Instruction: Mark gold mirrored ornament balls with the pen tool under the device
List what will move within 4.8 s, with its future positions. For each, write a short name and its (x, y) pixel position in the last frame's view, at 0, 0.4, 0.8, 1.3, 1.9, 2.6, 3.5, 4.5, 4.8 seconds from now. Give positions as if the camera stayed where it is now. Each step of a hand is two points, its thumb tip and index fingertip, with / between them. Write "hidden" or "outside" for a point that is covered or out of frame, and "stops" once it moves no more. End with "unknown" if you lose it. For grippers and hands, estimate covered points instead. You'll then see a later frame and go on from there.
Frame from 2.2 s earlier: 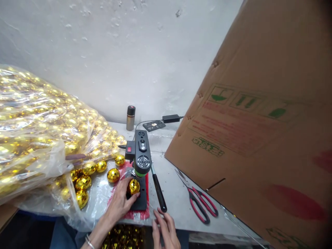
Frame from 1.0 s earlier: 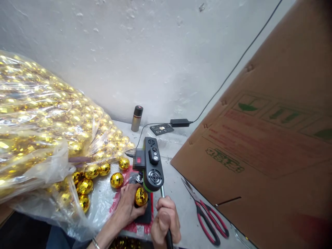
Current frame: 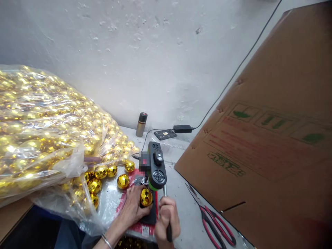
gold mirrored ball: (146, 198) (140, 236) hidden hidden hidden hidden hidden hidden hidden
gold mirrored ball: (123, 182) (123, 182) (128, 180) (142, 194) (146, 198) (146, 198) (146, 198) (143, 235) hidden
gold mirrored ball: (130, 167) (130, 167) (130, 167) (130, 167) (130, 167) (130, 167) (130, 167) (130, 167) (131, 175)
pen-like lever with black grip: (169, 228) (178, 220) (178, 222) (182, 214) (182, 223) (172, 234) (169, 230) (174, 221) (173, 222)
left hand: (148, 204)/(147, 190) (135, 206)/(129, 184) (132, 181)/(128, 174) (143, 199)/(142, 185) (149, 204)/(147, 190) (148, 205)/(147, 193) (148, 203)/(147, 191) (135, 188)/(133, 173) (137, 168)/(137, 165)
right hand: (168, 205)/(159, 212) (173, 195)/(163, 203) (173, 195)/(164, 204) (176, 189)/(168, 202) (174, 193)/(165, 202) (168, 208)/(158, 213) (167, 207)/(159, 213) (171, 198)/(162, 207) (172, 198)/(163, 207)

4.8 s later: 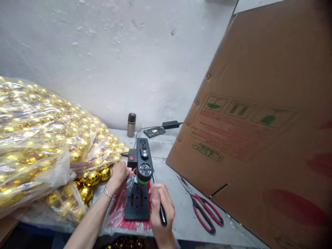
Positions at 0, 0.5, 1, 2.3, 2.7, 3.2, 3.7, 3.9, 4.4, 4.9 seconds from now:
gold mirrored ball: (122, 175) (125, 189) (135, 195) (138, 194) (138, 193) (138, 194) (137, 193) (137, 195) outside hidden
gold mirrored ball: hidden (110, 190) (110, 190) (110, 190) (110, 190) (110, 190) (110, 190) (110, 190) (111, 192) (131, 194)
pen-like lever with black grip: (162, 213) (166, 200) (165, 205) (161, 220) (161, 221) (161, 221) (151, 216) (165, 212) (162, 212) (166, 204)
left hand: (129, 169)/(129, 166) (123, 182)/(124, 180) (137, 201)/(133, 186) (142, 202)/(139, 191) (143, 201)/(140, 191) (143, 201)/(140, 190) (142, 200)/(140, 188) (142, 203)/(139, 188) (116, 189)/(112, 182) (136, 196)/(132, 186)
right hand: (157, 190)/(149, 199) (158, 178)/(152, 193) (158, 183)/(152, 197) (155, 199)/(149, 208) (155, 199)/(149, 208) (157, 199)/(149, 206) (152, 203)/(145, 208) (157, 190)/(150, 198) (156, 190)/(148, 199) (157, 180)/(153, 196)

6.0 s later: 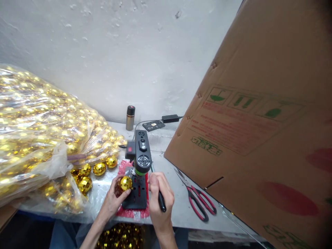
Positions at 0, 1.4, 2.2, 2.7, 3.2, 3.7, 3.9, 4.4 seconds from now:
gold mirrored ball: (125, 184) (136, 185) (136, 186) (137, 186) (136, 187) (128, 202) (118, 227) hidden
gold mirrored ball: (112, 162) (112, 162) (112, 162) (112, 162) (112, 162) (112, 162) (112, 162) (119, 171)
pen-like lever with black grip: (161, 200) (157, 209) (158, 211) (157, 211) (151, 209) (162, 201) (160, 203) (163, 197)
left hand: (129, 189)/(124, 177) (139, 193)/(136, 179) (139, 194)/(137, 180) (139, 194)/(136, 180) (139, 194)/(137, 180) (131, 208)/(126, 186) (117, 173)/(116, 164) (122, 169)/(121, 165)
right hand: (154, 178)/(148, 189) (154, 187)/(146, 197) (152, 191)/(146, 199) (152, 191)/(145, 198) (150, 194)/(143, 199) (155, 179)/(149, 189) (154, 182)/(147, 191) (155, 176)/(149, 188)

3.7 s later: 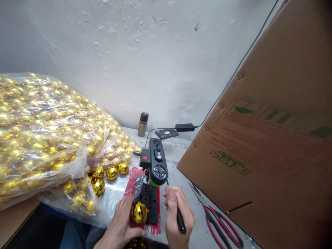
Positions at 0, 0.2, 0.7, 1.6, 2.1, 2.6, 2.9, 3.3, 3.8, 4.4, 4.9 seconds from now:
gold mirrored ball: (139, 212) (128, 238) hidden hidden hidden hidden hidden hidden hidden hidden hidden
gold mirrored ball: (123, 167) (123, 167) (131, 178) (147, 193) (148, 196) (148, 197) (148, 197) (148, 197) (148, 196) (148, 196) (146, 240)
pen-like lever with black grip: (180, 220) (177, 222) (181, 216) (181, 216) (173, 229) (174, 230) (173, 230) (172, 227) (172, 224) (162, 222) (175, 218)
left hand: (140, 219)/(136, 194) (128, 179)/(127, 169) (133, 176)/(132, 171) (149, 197)/(146, 189) (150, 202)/(148, 192) (151, 203)/(148, 193) (151, 203)/(148, 192) (151, 203)/(148, 191) (150, 200)/(148, 191) (151, 200)/(149, 188) (133, 195)/(127, 177)
right hand: (171, 193)/(164, 203) (169, 196)/(162, 205) (172, 190)/(166, 202) (171, 188)/(165, 201) (168, 203)/(160, 213) (168, 205)/(160, 214) (167, 203)/(160, 212) (168, 203)/(160, 212) (169, 202)/(161, 212) (163, 208)/(156, 213) (169, 194)/(161, 201)

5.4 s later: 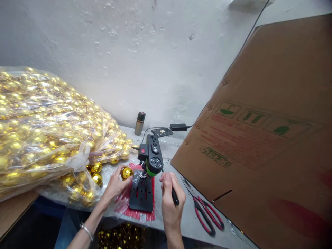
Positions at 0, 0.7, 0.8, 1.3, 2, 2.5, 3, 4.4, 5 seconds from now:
gold mirrored ball: (127, 174) (142, 188) (143, 189) (143, 189) (144, 189) (144, 189) (144, 190) hidden hidden
gold mirrored ball: (96, 167) (96, 167) (96, 167) (96, 167) (96, 167) (96, 167) (96, 167) (137, 183) (143, 189)
pen-like lever with black grip: (174, 195) (174, 197) (175, 197) (173, 201) (166, 211) (165, 210) (177, 191) (174, 195) (172, 199)
left hand: (129, 176)/(127, 167) (143, 194)/(141, 181) (143, 196)/(142, 182) (146, 193)/(145, 183) (146, 195)/(145, 185) (147, 195)/(145, 184) (146, 200)/(144, 185) (140, 184)/(136, 177) (144, 195)/(142, 182)
right hand: (167, 175)/(161, 187) (168, 176)/(161, 188) (168, 176)/(161, 188) (167, 179)/(160, 190) (162, 192)/(156, 200) (162, 193)/(155, 201) (166, 174)/(161, 187) (167, 174)/(162, 188) (166, 178)/(160, 191)

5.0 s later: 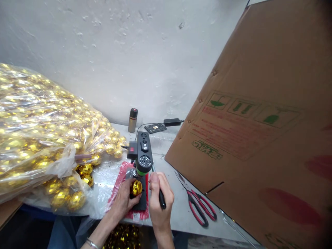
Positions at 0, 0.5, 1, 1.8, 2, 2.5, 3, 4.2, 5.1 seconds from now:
gold mirrored ball: (136, 187) (137, 187) (137, 187) (137, 187) (132, 198) hidden hidden hidden hidden
gold mirrored ball: (87, 169) (87, 169) (87, 169) (87, 169) (87, 169) (101, 172) (116, 176) (136, 187) (137, 187)
pen-like lever with black grip: (161, 198) (157, 207) (157, 210) (165, 194) (164, 197) (161, 201) (163, 198) (162, 200) (158, 211)
left hand: (139, 193)/(136, 180) (139, 194)/(137, 181) (140, 195)/(137, 182) (139, 196)/(137, 181) (132, 203)/(129, 184) (92, 171)/(92, 164) (118, 171)/(120, 170) (140, 193)/(137, 180) (140, 194)/(137, 184)
right hand: (156, 176)/(150, 190) (154, 188)/(146, 197) (153, 190)/(146, 198) (157, 174)/(152, 188) (157, 174)/(151, 186) (154, 180)/(148, 189) (156, 176)/(150, 189) (155, 178)/(149, 189) (153, 190)/(146, 198)

